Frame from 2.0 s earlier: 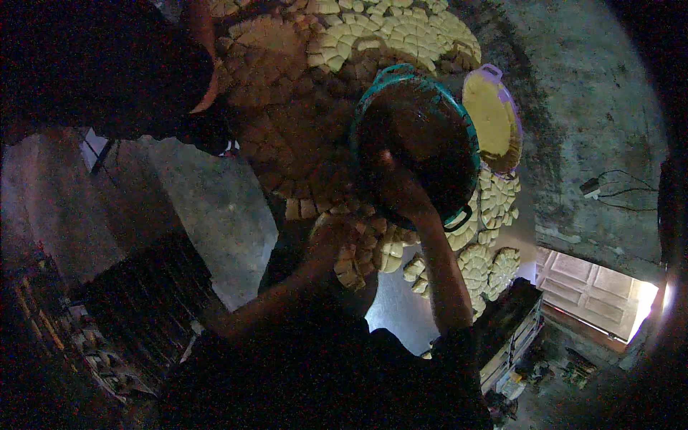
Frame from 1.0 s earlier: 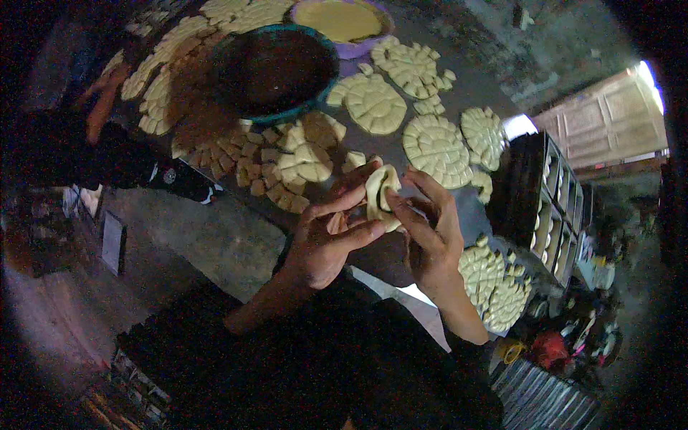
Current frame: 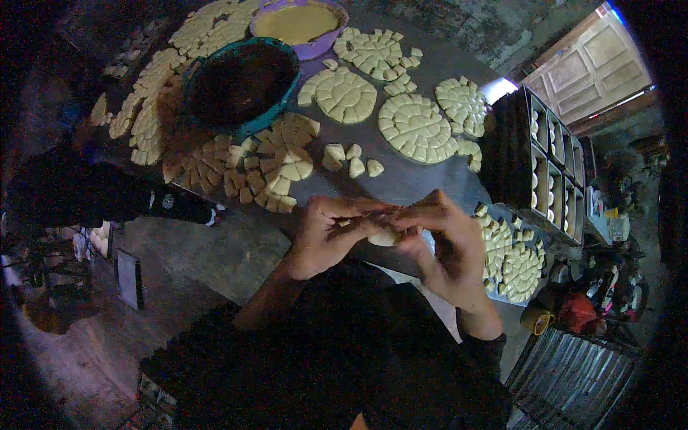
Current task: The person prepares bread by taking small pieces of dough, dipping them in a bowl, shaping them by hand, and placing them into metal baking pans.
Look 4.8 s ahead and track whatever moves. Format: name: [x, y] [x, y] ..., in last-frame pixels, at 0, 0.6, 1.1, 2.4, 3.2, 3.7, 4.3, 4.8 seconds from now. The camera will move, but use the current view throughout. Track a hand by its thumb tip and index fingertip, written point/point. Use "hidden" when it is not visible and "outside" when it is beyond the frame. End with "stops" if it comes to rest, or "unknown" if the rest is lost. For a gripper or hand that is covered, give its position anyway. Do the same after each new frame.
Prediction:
small pale dough piece: [382, 234] [353, 202] [357, 212] stops
small pale dough piece: [374, 168] [374, 168] hidden [374, 184] [242, 101] [237, 115] [283, 135] [381, 238]
left hand: [376, 226]/[392, 209] [346, 200]/[353, 184] [332, 209]/[331, 199] [380, 211]/[376, 180] [238, 160]/[245, 157] [227, 156]/[240, 153] [280, 165]/[286, 133] [368, 220]/[385, 219]
right hand: [388, 251]/[393, 224] [349, 203]/[367, 189] [383, 180]/[383, 165] [376, 186]/[375, 165] [254, 118]/[242, 117] [241, 106]/[237, 106] [308, 167]/[290, 130] [402, 273]/[389, 256]

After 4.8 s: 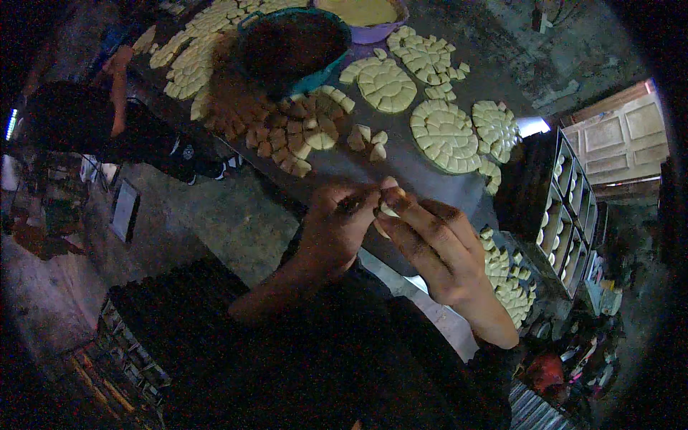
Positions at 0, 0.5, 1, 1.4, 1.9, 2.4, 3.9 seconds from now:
small pale dough piece: [387, 206] [410, 212] [382, 130] [374, 186] stops
small pale dough piece: [377, 153] [377, 153] [377, 153] [377, 153] [375, 152] [412, 184] [370, 28]
left hand: [379, 189]/[395, 195] [395, 214]/[413, 200] [382, 123]/[390, 137] [365, 150]/[371, 152] [345, 148]/[347, 144] [405, 176]/[400, 159] [328, 53]/[338, 56]
right hand: [398, 249]/[390, 224] [416, 220]/[423, 192] [367, 144]/[399, 106] [374, 193]/[380, 181] [367, 161]/[376, 150] [412, 214]/[431, 173] [365, 29]/[367, 28]

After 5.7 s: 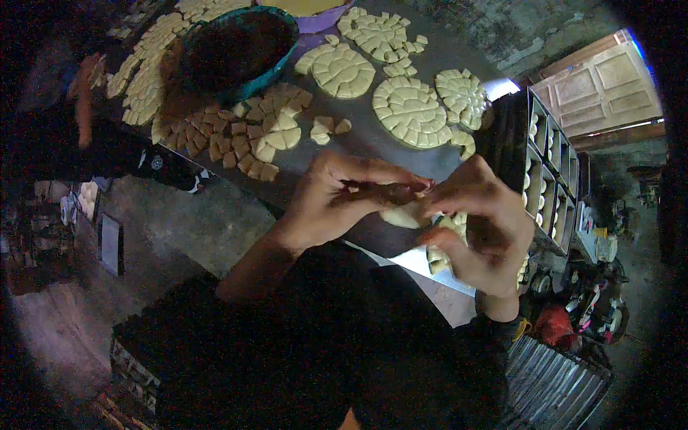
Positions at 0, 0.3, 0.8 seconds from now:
small pale dough piece: [401, 214] [353, 181] [360, 206]
left hand: [397, 202]/[411, 187] [344, 169]/[360, 166] [312, 196]/[314, 185]
right hand: [410, 239]/[423, 203] [340, 190]/[356, 152] [368, 212]/[373, 206]

